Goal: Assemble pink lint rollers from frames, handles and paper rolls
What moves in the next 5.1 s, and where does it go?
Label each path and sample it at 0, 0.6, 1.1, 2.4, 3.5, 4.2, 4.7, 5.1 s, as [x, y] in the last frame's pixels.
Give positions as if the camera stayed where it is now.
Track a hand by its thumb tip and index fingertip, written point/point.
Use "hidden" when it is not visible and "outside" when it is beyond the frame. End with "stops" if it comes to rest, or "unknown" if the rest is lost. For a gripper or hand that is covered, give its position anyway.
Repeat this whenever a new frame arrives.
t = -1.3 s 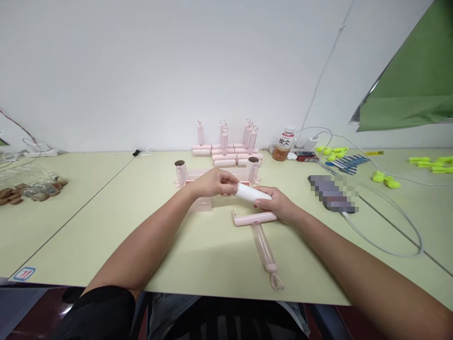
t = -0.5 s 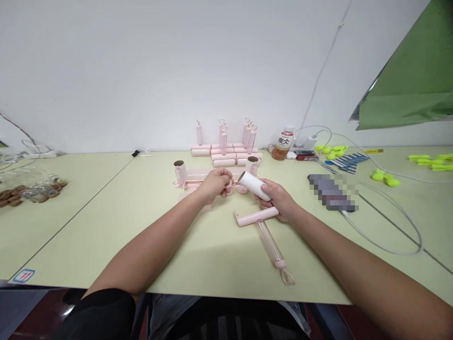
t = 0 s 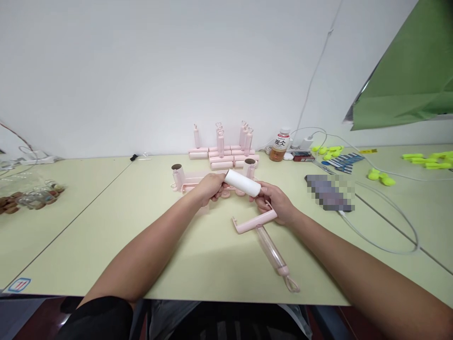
white paper roll: [243, 183] [243, 184] [233, 169] [163, 196] [168, 189] stops
pink roller frame: [256, 221] [256, 221] [256, 221] [256, 221] [256, 221] [256, 221] [256, 221] [224, 218]
round pink end cap: hidden hidden hidden [190, 225] [190, 225] [190, 225] [190, 213] [190, 212]
round pink end cap: [260, 192] [261, 193] [251, 193] [218, 216] [199, 216] [198, 214] [200, 212] hidden
left hand: [228, 178]/[225, 185] [231, 174]/[226, 184] [218, 165]/[212, 175] [149, 192]/[145, 205] [161, 181]/[154, 195] [189, 210]/[174, 221] [191, 218]/[180, 221] [224, 221]/[218, 228]
right hand: [258, 190]/[249, 189] [257, 195]/[248, 192] [256, 200]/[249, 194] [234, 223]/[223, 221] [210, 224]/[200, 223] [207, 221]/[200, 219] [208, 221]/[199, 217] [215, 201]/[209, 199]

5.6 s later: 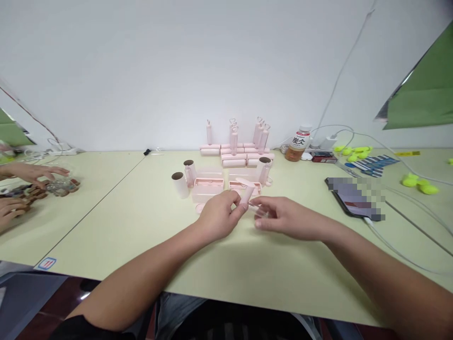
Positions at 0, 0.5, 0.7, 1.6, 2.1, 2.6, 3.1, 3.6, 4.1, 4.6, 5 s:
pink roller frame: [244, 198] [248, 222] [247, 232] [250, 226] [248, 224] [249, 239] [203, 181] [206, 188] [215, 212] [210, 205] [210, 205]
clear handle tube: [259, 211] [261, 223] [262, 230] [264, 227] [263, 225] [260, 230] [248, 236] [192, 245] [195, 259] [193, 249] [196, 244]
left hand: [248, 206]/[238, 213] [256, 225]/[253, 223] [257, 233]/[254, 227] [259, 229]/[254, 222] [258, 221]/[250, 216] [259, 233]/[261, 231] [214, 180]/[214, 182] [203, 188]/[201, 193] [208, 206]/[206, 210] [206, 194]/[213, 195] [220, 195]/[223, 198]
right hand: [253, 216]/[248, 205] [258, 234]/[252, 228] [260, 241]/[251, 236] [266, 241]/[255, 236] [260, 232]/[261, 229] [256, 247]/[264, 236] [246, 237]/[244, 234] [195, 253]/[195, 229] [199, 267]/[197, 239] [198, 256]/[196, 236] [201, 251]/[198, 235]

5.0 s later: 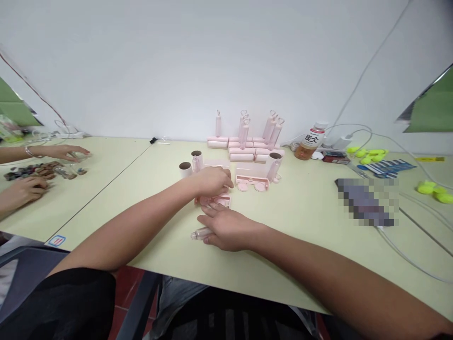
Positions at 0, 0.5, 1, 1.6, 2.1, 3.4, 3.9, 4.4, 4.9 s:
clear handle tube: [201, 234] [197, 228] [200, 243] [256, 201] [259, 192] [255, 196] stops
left hand: [226, 189]/[229, 192] [222, 186]/[229, 186] [213, 165]/[219, 162] [237, 183]/[234, 181] [237, 180]/[235, 176] [243, 183]/[240, 177] [242, 185]/[239, 177] [246, 176]/[239, 172] [241, 198]/[239, 195]
right hand: [205, 241]/[202, 226] [200, 235]/[198, 224] [204, 248]/[198, 229] [261, 205]/[260, 203] [261, 197]/[258, 191] [262, 200]/[258, 198] [259, 201]/[252, 192] [257, 200]/[250, 186] [259, 203]/[252, 189]

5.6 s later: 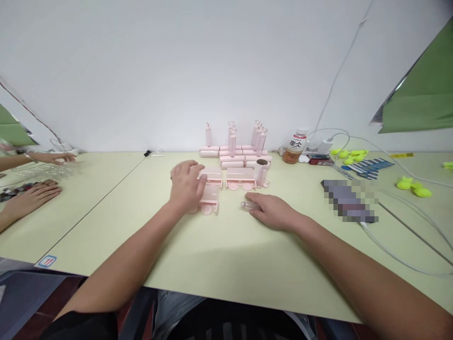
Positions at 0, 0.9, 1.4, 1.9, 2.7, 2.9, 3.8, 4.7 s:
clear handle tube: [248, 205] [245, 208] [228, 211] [174, 201] [173, 199] [172, 198] [174, 191] [175, 191]
pink handle cap with loop: hidden [253, 206] [259, 210] [232, 232] [228, 228] [227, 228] [170, 181] [173, 180]
left hand: [204, 177]/[205, 170] [246, 213]/[241, 207] [246, 218]/[235, 203] [187, 206]/[177, 199] [167, 202]/[170, 196] [164, 201]/[169, 195] [181, 192]/[176, 177] [181, 195]/[173, 176]
right hand: [253, 209]/[245, 198] [246, 204]/[258, 224] [260, 205]/[264, 229] [228, 234]/[230, 249] [225, 230]/[239, 240] [226, 230]/[241, 238] [177, 182]/[185, 188] [201, 142]/[204, 143]

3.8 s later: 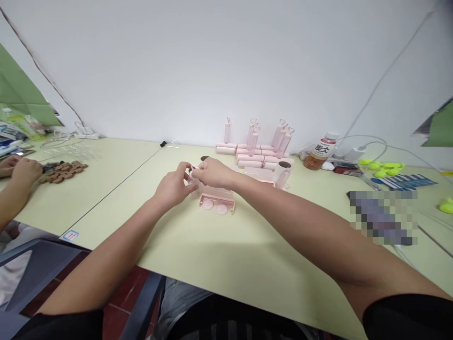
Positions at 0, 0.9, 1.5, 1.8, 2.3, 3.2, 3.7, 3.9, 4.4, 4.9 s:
pink lint roller with handle: [226, 143] [225, 142] [227, 143] [226, 121] [278, 190] [326, 179] [316, 185] [316, 185] [312, 186] [310, 187]
clear roller cover: hidden hidden hidden [221, 131] [269, 202] [277, 198] [273, 198] [266, 196] stops
white paper roll: hidden hidden hidden hidden [265, 196] [308, 179] [298, 186] [299, 185] [295, 187] [293, 188]
left hand: [196, 185]/[192, 170] [196, 189]/[189, 168] [197, 211]/[186, 216] [222, 240]/[214, 238] [268, 210]/[256, 184] [276, 213]/[286, 189] [270, 206]/[274, 183] [254, 205]/[253, 183] [236, 215]/[234, 187] [239, 211]/[236, 183]
right hand: [194, 175]/[202, 182] [221, 137]/[223, 139] [223, 141]/[223, 130] [228, 117]/[225, 102] [295, 177]/[292, 163] [325, 181]/[329, 172] [315, 187]/[318, 176] [315, 186]/[318, 176] [311, 187]/[314, 177] [308, 188]/[310, 179]

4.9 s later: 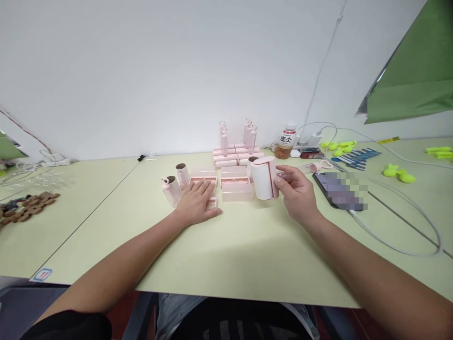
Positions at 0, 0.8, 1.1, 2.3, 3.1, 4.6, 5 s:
pink lint roller with handle: [277, 177] [257, 192] [248, 196] [285, 226] [280, 221] hidden [287, 197]
white paper roll: [263, 180] [240, 194] [231, 192] [266, 213] [251, 201] [244, 194] [241, 191]
round pink end cap: hidden hidden hidden hidden [252, 185] [263, 198] [262, 196]
right hand: [274, 178]/[275, 169] [255, 192]/[253, 174] [268, 188]/[262, 184] [257, 199]/[270, 197] [262, 185]/[274, 192] [261, 202]/[254, 192] [258, 200]/[252, 189]

